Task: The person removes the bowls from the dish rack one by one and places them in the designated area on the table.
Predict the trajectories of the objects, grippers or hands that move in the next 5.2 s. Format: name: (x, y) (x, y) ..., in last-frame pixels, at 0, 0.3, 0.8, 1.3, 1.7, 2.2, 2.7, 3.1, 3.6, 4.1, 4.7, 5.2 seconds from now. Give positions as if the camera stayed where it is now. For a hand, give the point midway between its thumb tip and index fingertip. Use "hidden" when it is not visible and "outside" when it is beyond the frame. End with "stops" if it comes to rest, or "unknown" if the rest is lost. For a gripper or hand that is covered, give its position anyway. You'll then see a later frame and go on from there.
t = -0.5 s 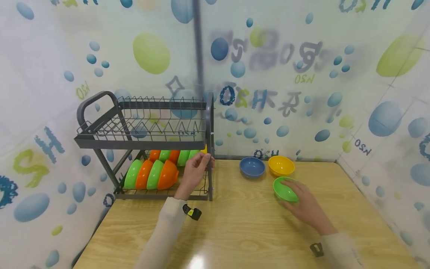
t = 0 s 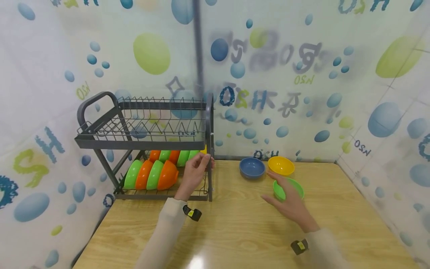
orange plastic bowl: (169, 175) (169, 175) (169, 175) (169, 175) (169, 175) (169, 175) (170, 174) (171, 174) (172, 174) (175, 172) (180, 172) (182, 174)
left hand: (208, 158) (208, 158) (207, 158) (199, 160) (178, 161) (166, 166) (161, 169) (159, 172) (159, 172) (162, 170) (166, 173) (168, 178)
right hand: (261, 184) (253, 178) (236, 171) (223, 160) (211, 151) (203, 143) stops

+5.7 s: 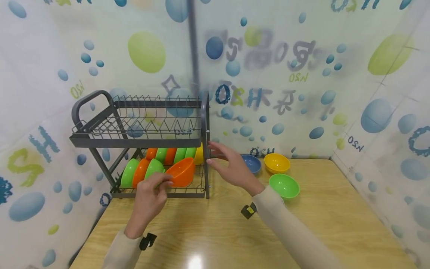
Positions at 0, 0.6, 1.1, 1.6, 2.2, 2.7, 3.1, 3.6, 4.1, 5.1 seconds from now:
orange plastic bowl: (181, 173) (195, 177) (213, 181) (225, 188) (229, 186) (235, 181) (242, 178) (247, 181) (250, 184) (251, 185)
left hand: (167, 180) (179, 188) (200, 194) (209, 200) (216, 201) (208, 176) (198, 154) (204, 149) stops
right hand: (204, 152) (217, 168) (224, 189) (232, 202) (234, 204) (238, 198) (244, 195) (248, 195) stops

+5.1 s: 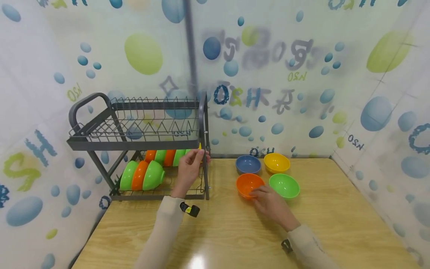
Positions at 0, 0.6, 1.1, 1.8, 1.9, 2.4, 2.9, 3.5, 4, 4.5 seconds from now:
left hand: (202, 152) (202, 152) (202, 153) (202, 153) (202, 153) (199, 155) (181, 158) (149, 164) (142, 172) (141, 176)
right hand: (248, 198) (241, 193) (236, 187) (225, 176) (224, 173) (214, 159) (207, 148) (198, 143) stops

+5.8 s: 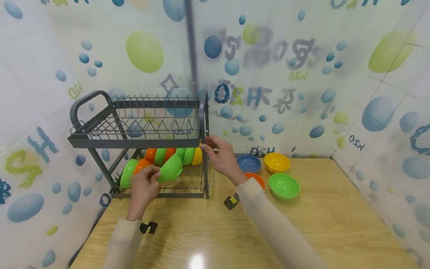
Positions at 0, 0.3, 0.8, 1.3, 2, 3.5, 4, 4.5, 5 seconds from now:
green plastic bowl: (171, 169) (176, 170) (185, 174) (193, 179) (207, 187) (249, 177) (272, 175) (281, 179) (281, 183)
left hand: (155, 173) (159, 174) (164, 179) (172, 185) (188, 195) (198, 152) stops
right hand: (197, 144) (197, 144) (200, 143) (203, 155) (215, 199) (254, 192) (273, 189) (282, 191) (281, 196)

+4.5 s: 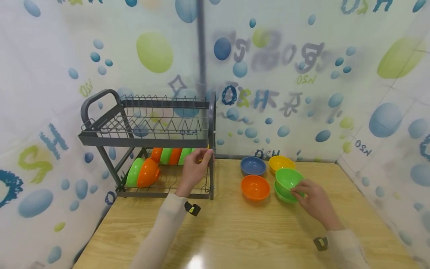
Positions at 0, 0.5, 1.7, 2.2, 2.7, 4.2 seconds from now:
left hand: (209, 152) (209, 153) (209, 153) (209, 153) (209, 153) (147, 161)
right hand: (288, 194) (287, 199) (280, 191) (263, 182) (242, 173) (206, 143)

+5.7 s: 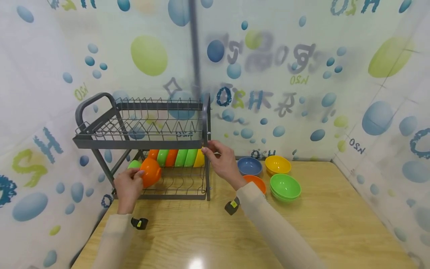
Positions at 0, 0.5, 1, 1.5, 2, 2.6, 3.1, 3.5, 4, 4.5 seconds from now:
orange plastic bowl: (150, 173) (164, 171) (175, 172) (184, 174) (198, 180) (212, 188) (224, 188) (237, 179) (250, 176) (253, 181)
left hand: (136, 170) (151, 172) (162, 175) (172, 183) (185, 191) (201, 200) (214, 200) (213, 182) (202, 156) (205, 152)
right hand: (199, 148) (198, 148) (199, 147) (202, 149) (207, 177) (220, 199) (230, 201) (243, 193) (253, 189) (254, 193)

